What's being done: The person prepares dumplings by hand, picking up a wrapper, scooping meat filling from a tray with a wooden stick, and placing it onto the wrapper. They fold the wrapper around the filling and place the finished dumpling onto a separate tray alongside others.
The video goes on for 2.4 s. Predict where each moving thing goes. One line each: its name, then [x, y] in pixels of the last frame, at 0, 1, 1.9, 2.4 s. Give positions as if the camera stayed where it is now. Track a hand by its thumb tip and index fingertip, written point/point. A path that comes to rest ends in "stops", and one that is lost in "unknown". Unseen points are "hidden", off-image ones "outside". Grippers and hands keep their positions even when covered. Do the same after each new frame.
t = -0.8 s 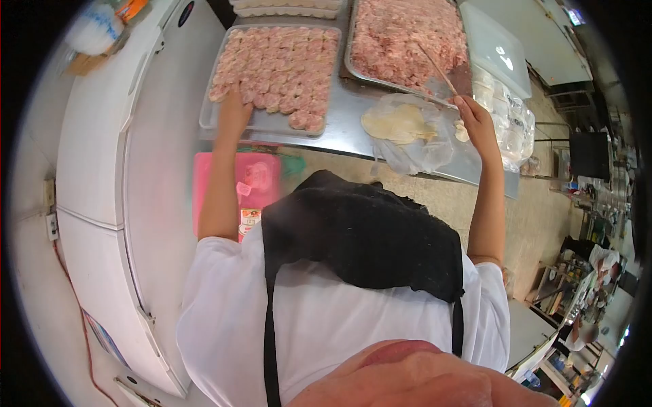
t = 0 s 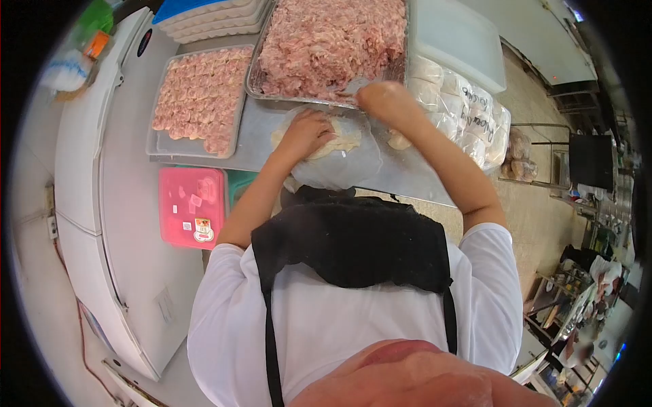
wooden filling stick: [351, 94] [359, 94] [351, 60] [341, 64]
round dumpling wrapper: [311, 139] [295, 120] [326, 54] [298, 57]
scoop of meat filling: hidden [341, 89] [323, 41] [295, 52]
left hand: [329, 136]/[330, 130] [292, 98]/[294, 99] [296, 35]/[323, 29] [262, 29]/[298, 31]
right hand: [368, 99]/[375, 98] [369, 96]/[374, 107] [363, 71]/[359, 78] [374, 85]/[375, 72]

